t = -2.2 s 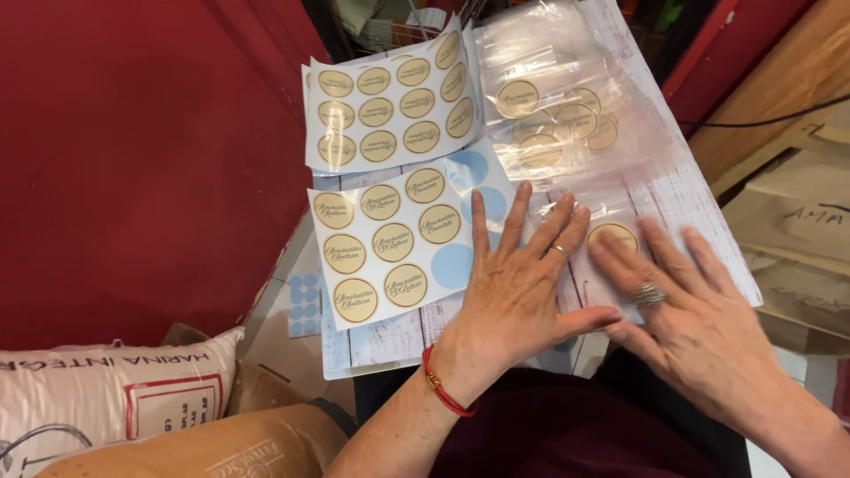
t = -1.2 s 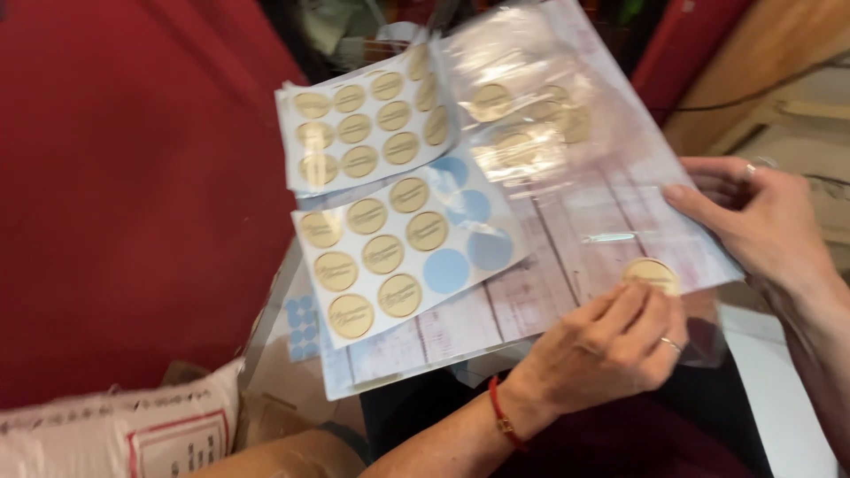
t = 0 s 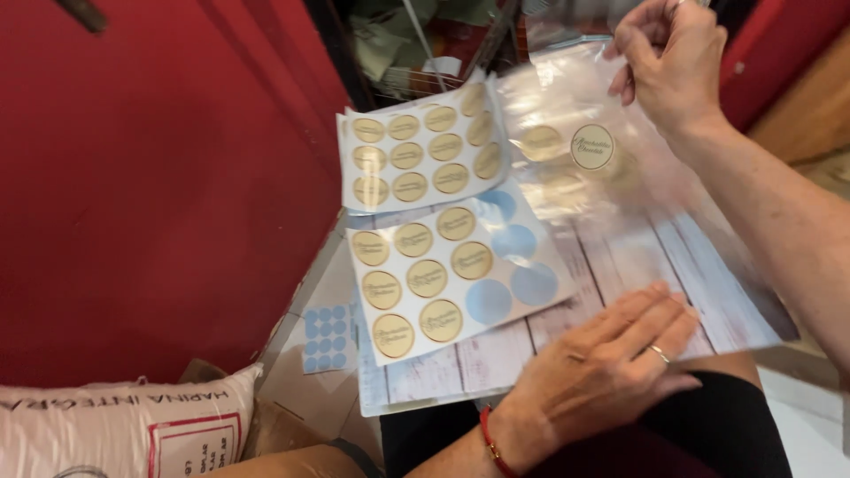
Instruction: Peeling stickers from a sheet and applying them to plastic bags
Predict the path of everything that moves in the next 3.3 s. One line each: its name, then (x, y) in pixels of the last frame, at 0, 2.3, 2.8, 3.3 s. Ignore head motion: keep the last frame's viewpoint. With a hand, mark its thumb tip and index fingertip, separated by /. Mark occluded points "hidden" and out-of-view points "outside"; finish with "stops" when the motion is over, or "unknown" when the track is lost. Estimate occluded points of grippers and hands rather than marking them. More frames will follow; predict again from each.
clear plastic bag: (591, 141) (547, 151) stops
left hand: (685, 363)/(685, 306) (700, 361)/(697, 280) (706, 364)/(696, 280) (697, 327)/(711, 286)

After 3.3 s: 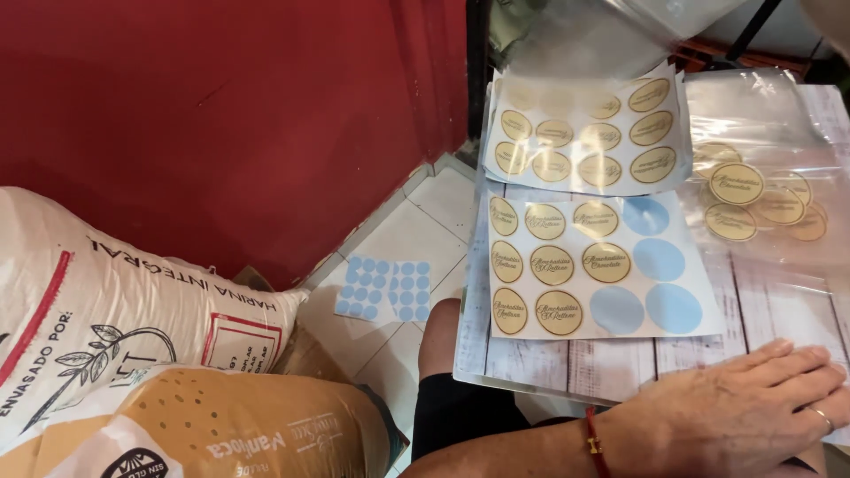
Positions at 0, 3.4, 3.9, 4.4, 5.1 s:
partly used sheet of round gold stickers: (590, 264) (590, 264) (590, 264) (590, 264) (524, 346)
clear plastic bag: (611, 46) (826, 226) (697, 361) (693, 370) (693, 370)
round gold sticker: (606, 262) (606, 262) (606, 262) (606, 262) (549, 350)
round gold sticker: (595, 218) (595, 218) (595, 218) (595, 218) (545, 304)
left hand: (803, 438)/(837, 401) (655, 220)/(645, 159) (670, 373)/(702, 328) (573, 368)/(567, 305) (432, 387)/(400, 307)

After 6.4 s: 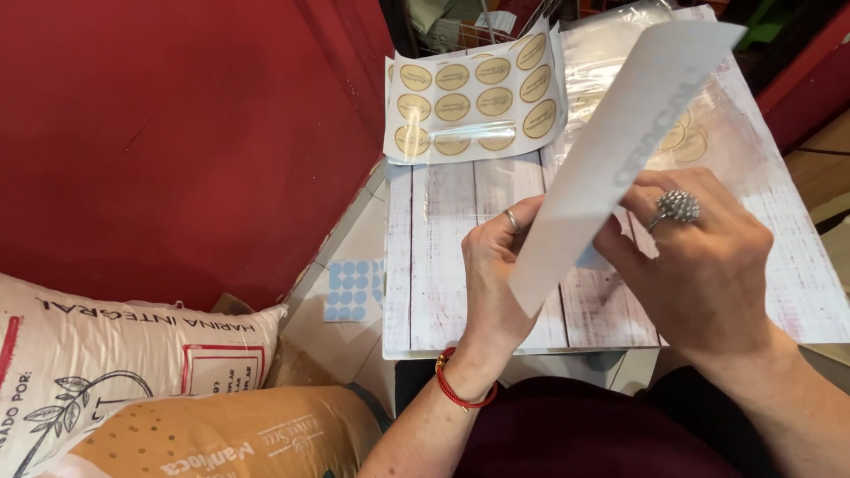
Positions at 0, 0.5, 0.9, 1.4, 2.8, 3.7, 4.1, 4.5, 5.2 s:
partly used sheet of round gold stickers: (608, 166) (574, 158) (578, 156) (566, 163) (492, 196) stops
round gold sticker: (577, 182) (587, 168) (586, 169) (579, 173) (684, 250) (707, 223) (675, 231) (669, 234) (660, 236)
round gold sticker: (594, 120) (605, 111) (600, 116) (592, 118) (486, 153) stops
left hand: (567, 239)/(572, 203) (569, 212)/(562, 234) (573, 217)/(570, 219) (564, 217)/(548, 247) (565, 268)/(591, 260) (643, 292)/(641, 215) (653, 302)/(628, 220) (655, 304)/(626, 220) (647, 295)/(654, 241)
right hand: (601, 223)/(608, 188) (600, 208)/(596, 191) (598, 211)/(591, 191) (585, 216)/(591, 190) (687, 306)/(694, 266) (736, 224)/(737, 213) (701, 223)/(699, 220) (693, 225)/(693, 224) (683, 232)/(728, 195)

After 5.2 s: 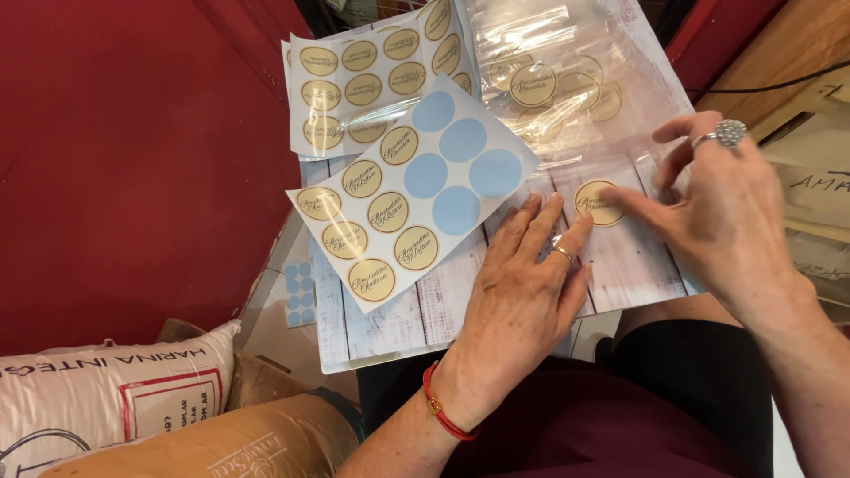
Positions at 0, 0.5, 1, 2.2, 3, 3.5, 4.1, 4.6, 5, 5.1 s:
clear plastic bag: (600, 219) (600, 219) (626, 229) (702, 237) (583, 75) (537, 96) stops
clear plastic bag: hidden hidden hidden hidden (401, 100) (401, 100) (401, 100) (419, 87) hidden hidden
round gold sticker: (600, 203) (607, 208) (640, 227) (706, 240) (589, 80) (543, 107) stops
left hand: (587, 271)/(586, 214) (589, 275)/(591, 222) (608, 300)/(614, 242) (613, 335)/(608, 220) (605, 340)/(620, 230) (617, 338)/(624, 229) (631, 331)/(629, 232) (633, 335)/(627, 230) (641, 337)/(630, 229) (639, 343)/(628, 229)
right hand: (619, 196)/(658, 152) (638, 241)/(655, 188) (685, 156)/(710, 110) (689, 122)/(731, 84) outside outside (432, 74)/(430, 54) (433, 51)/(419, 41) unknown

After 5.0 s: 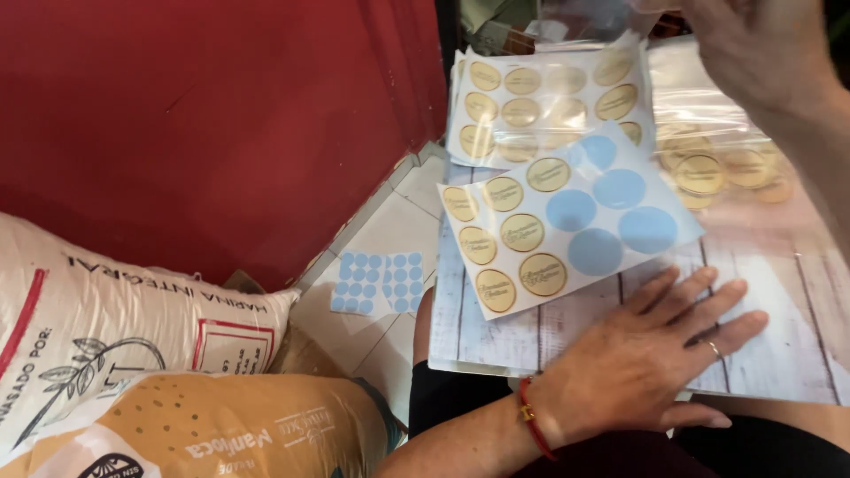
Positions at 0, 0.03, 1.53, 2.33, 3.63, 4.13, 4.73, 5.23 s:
partly used sheet of round gold stickers: (551, 222) (551, 222) (551, 222) (551, 222) (552, 212) (623, 177) (600, 204) (642, 234)
clear plastic bag: hidden hidden outside outside (732, 298) stops
round gold sticker: (547, 174) (547, 174) (547, 174) (547, 174) (552, 167) (647, 110) (665, 141) (719, 190)
left hand: (730, 421)/(757, 313) (734, 426)/(755, 312) (710, 308)/(683, 339) (706, 304)/(678, 340) (637, 336)/(629, 330) (562, 235)/(459, 167) (566, 250)/(555, 210) (515, 262)/(537, 213)

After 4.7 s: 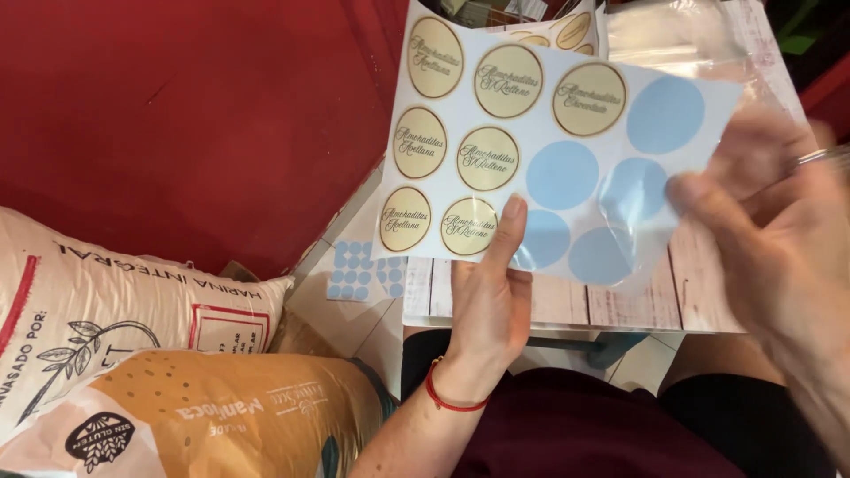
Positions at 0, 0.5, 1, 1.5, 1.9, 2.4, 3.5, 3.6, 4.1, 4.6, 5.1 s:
partly used sheet of round gold stickers: (534, 165) (576, 191) (564, 267) (592, 191) (578, 193) (570, 193) (490, 195) (496, 197) stops
round gold sticker: (588, 98) (646, 141) (583, 218) (547, 148) (545, 163) hidden (756, 161) (753, 177) (709, 256) (711, 276) (800, 214)
left hand: (516, 215)/(509, 178) (467, 229)/(492, 183) (533, 226)/(531, 216) (549, 201)/(549, 178) (560, 213)/(553, 185) (560, 209)/(558, 186) (446, 171)/(443, 141) (449, 176)/(445, 146) (670, 287)/(682, 236) (659, 285)/(667, 258) (664, 345)/(679, 293)
right hand: (693, 190)/(725, 127) (673, 149)/(667, 109) (632, 205)/(614, 168) (572, 189)/(573, 166) (597, 190)/(588, 175) (611, 193)/(597, 171) (790, 158)/(778, 163) (779, 178)/(769, 175) (703, 264)/(695, 256) (712, 288)/(710, 262) (798, 221)/(799, 207)

